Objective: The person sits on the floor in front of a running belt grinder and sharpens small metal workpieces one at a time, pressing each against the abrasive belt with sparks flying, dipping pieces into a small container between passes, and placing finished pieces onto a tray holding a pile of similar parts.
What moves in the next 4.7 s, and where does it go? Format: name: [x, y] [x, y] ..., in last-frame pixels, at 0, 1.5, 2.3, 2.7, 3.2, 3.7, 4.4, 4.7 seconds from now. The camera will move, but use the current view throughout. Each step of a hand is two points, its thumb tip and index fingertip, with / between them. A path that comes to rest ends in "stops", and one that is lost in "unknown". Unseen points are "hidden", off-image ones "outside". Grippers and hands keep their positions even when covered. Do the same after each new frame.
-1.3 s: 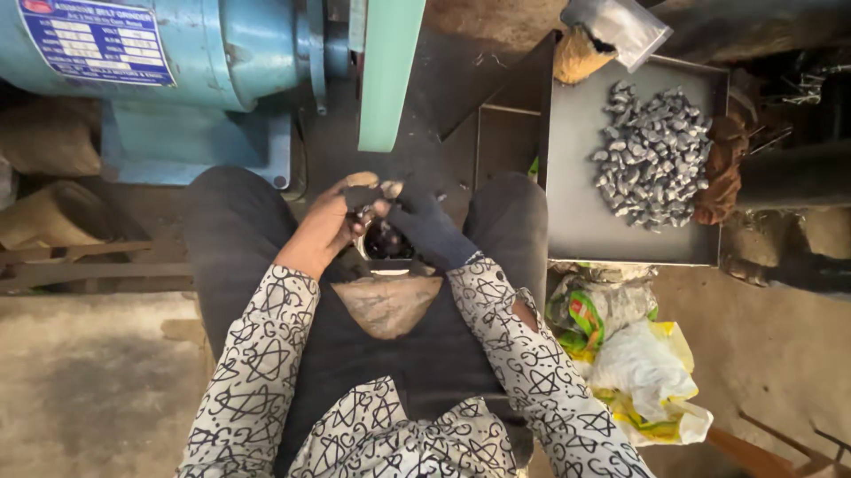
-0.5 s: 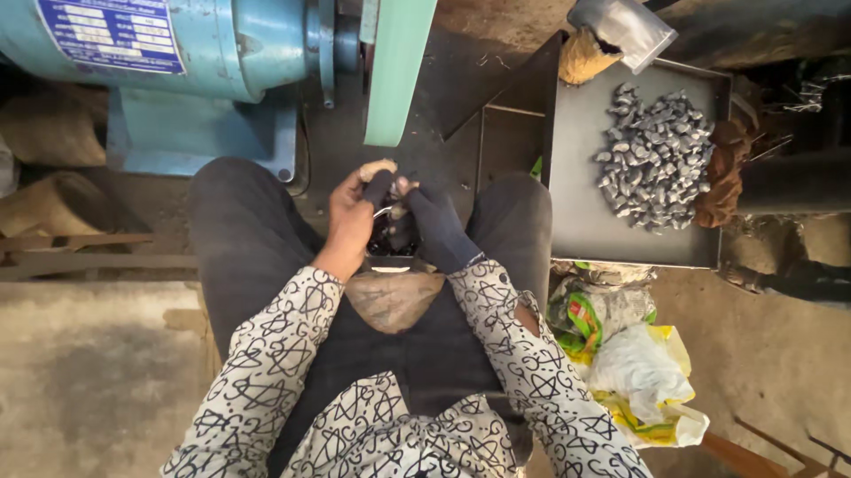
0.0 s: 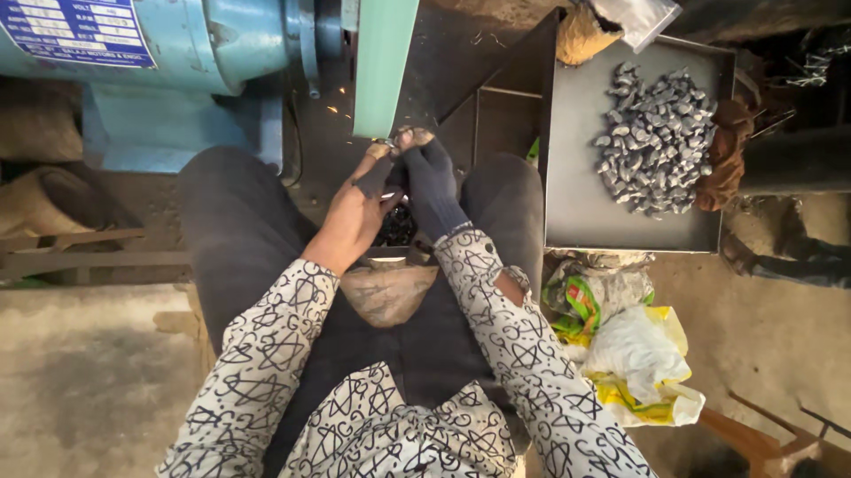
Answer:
small metal workpiece: hidden hidden hidden [397, 176] [373, 157] [381, 158] [394, 143] [389, 167]
left hand: [374, 162]/[388, 148] [362, 256]/[374, 217] [363, 198]/[383, 195] [347, 166]/[355, 158] [362, 162]/[375, 150] [371, 175]/[382, 157] [397, 173]/[399, 145] [378, 169]/[386, 162]
right hand: [409, 137]/[400, 139] [593, 85]/[606, 81] [380, 222]/[385, 196] [394, 178]/[398, 169] [385, 166]/[377, 179] [384, 178]/[377, 184] [407, 146]/[401, 143] [398, 170]/[387, 181]

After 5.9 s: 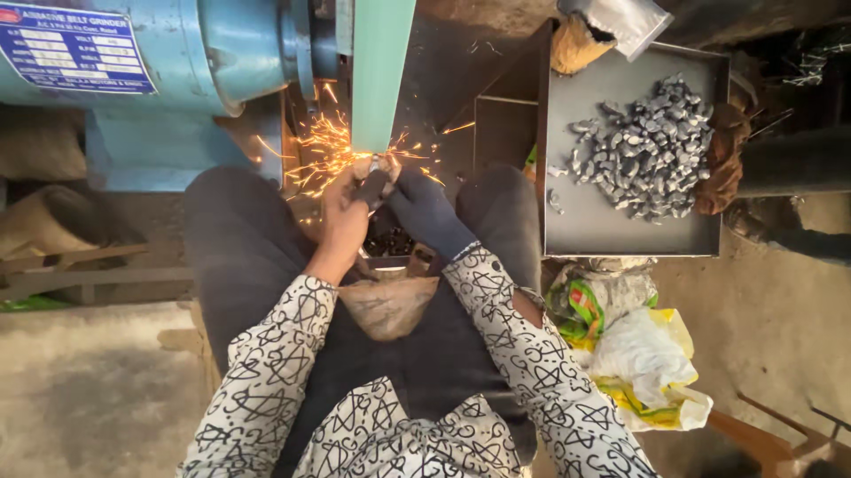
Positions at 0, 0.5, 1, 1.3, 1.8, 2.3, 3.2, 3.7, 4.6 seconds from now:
small metal workpiece: [555, 202] [474, 196] [389, 190] [363, 197] [372, 165] [370, 178] [384, 158] [380, 172] hidden
left hand: [376, 187]/[383, 164] [427, 285]/[445, 241] [360, 191]/[362, 164] [356, 191]/[367, 168] [365, 170]/[380, 164] [354, 187]/[358, 164] [367, 186]/[377, 164] [375, 187]/[378, 167] [389, 258]/[403, 222]
right hand: [383, 185]/[380, 180] [557, 200]/[569, 192] [373, 207]/[382, 192] [369, 197]/[363, 207] [372, 192]/[368, 181] [385, 177]/[378, 180] [391, 154]/[393, 156] [387, 188]/[382, 192] [557, 179]/[561, 169]

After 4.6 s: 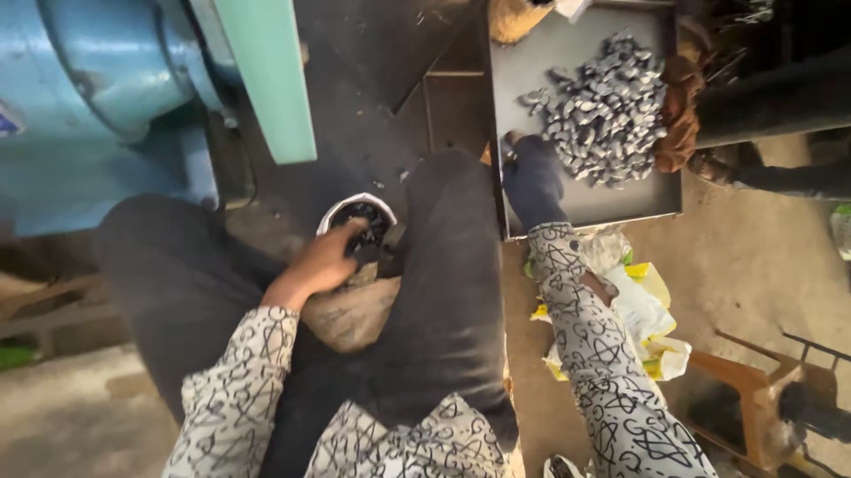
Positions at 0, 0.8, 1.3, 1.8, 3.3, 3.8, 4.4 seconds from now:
small metal workpiece: [509, 146] [311, 176] [311, 181] [322, 159] [313, 165] hidden hidden
left hand: [349, 258]/[360, 218] [295, 183]/[315, 171] [312, 198]/[321, 180] [322, 184]/[333, 161] [311, 195]/[310, 163] [352, 269]/[361, 228] [297, 194]/[308, 182]
right hand: [512, 153]/[515, 142] [332, 181]/[326, 186] [332, 189]/[334, 179] [339, 152]/[334, 162] [326, 187]/[328, 183] [530, 102]/[527, 83] [324, 207]/[314, 211]

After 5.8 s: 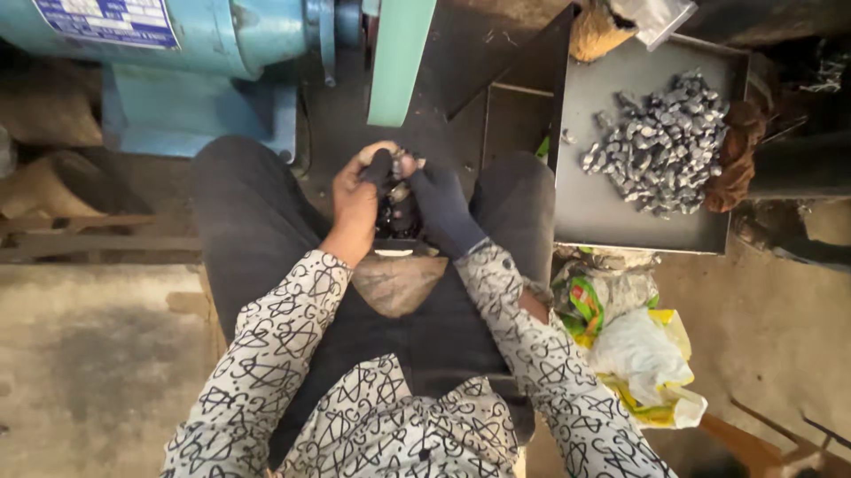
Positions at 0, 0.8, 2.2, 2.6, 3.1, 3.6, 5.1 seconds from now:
small metal workpiece: [398, 161] [387, 141] hidden hidden hidden hidden hidden
small metal workpiece: [568, 137] [568, 137] [566, 110] [374, 182] [387, 138] [384, 151] [395, 157]
left hand: [382, 161]/[390, 153] [381, 160]/[390, 144] [413, 216]/[439, 177] [352, 184]/[354, 152] [375, 156]/[390, 150] [372, 176]/[377, 155] [389, 174]/[392, 147]
right hand: [408, 162]/[406, 162] [396, 167]/[394, 170] [546, 120]/[560, 95] [387, 186]/[387, 186] [399, 148]/[390, 155] [393, 169]/[395, 161] [402, 172]/[399, 170]

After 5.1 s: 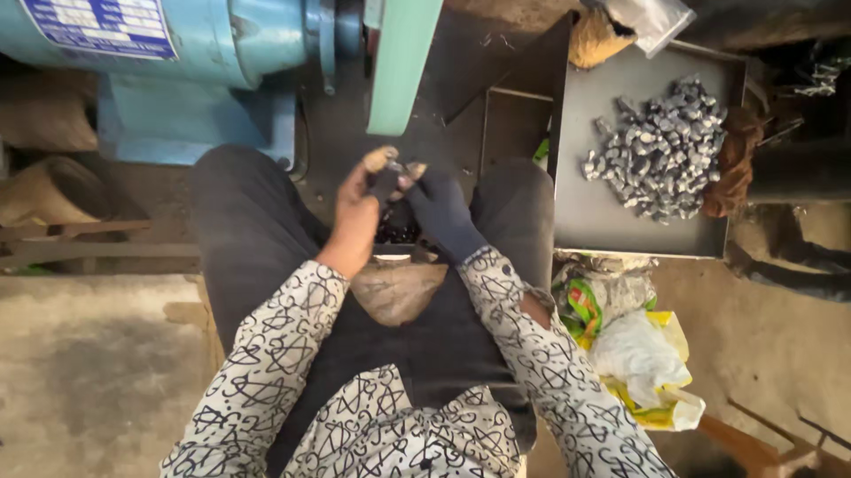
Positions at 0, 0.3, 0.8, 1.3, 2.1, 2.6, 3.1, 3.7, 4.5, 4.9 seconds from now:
small metal workpiece: [395, 163] [382, 145] hidden hidden hidden hidden hidden hidden hidden hidden
small metal workpiece: hidden hidden hidden [354, 189] [389, 148] [380, 165] [397, 173] [408, 147] hidden hidden
left hand: [389, 181]/[392, 154] [373, 171]/[385, 144] [397, 236]/[412, 194] [341, 176]/[346, 163] [384, 157]/[396, 142] [367, 174]/[372, 150] [385, 177]/[393, 160] [392, 169]/[403, 148] [387, 220]/[401, 176] [390, 243]/[414, 212]
right hand: [402, 179]/[399, 176] [388, 157]/[391, 173] [583, 159]/[609, 137] [377, 208]/[380, 198] [400, 152]/[395, 161] [399, 163]/[391, 169] [404, 176]/[392, 187] [427, 144]/[418, 144] [477, 166]/[474, 145] [570, 161]/[571, 150]

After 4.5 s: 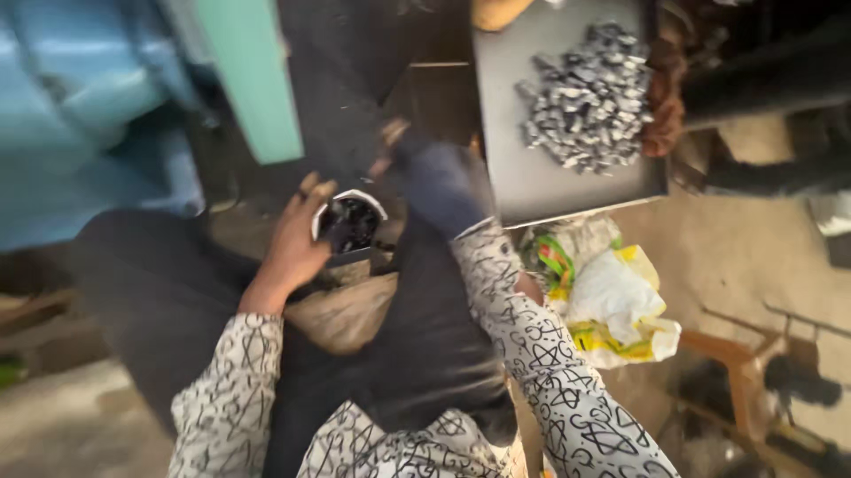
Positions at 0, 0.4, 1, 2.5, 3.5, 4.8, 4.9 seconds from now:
small metal workpiece: hidden hidden [291, 196] [312, 182] [306, 192] hidden hidden
left hand: [324, 234]/[327, 185] [335, 256]/[352, 218] [277, 197]/[284, 168] [295, 203]/[300, 175] [287, 181]/[296, 169] [330, 227]/[324, 186] [337, 249]/[338, 200]
right hand: [400, 160]/[392, 138] [499, 130]/[497, 118] [305, 205]/[299, 215] [310, 204]/[314, 175] [303, 207]/[313, 176] [405, 160]/[404, 144] [491, 130]/[508, 112]

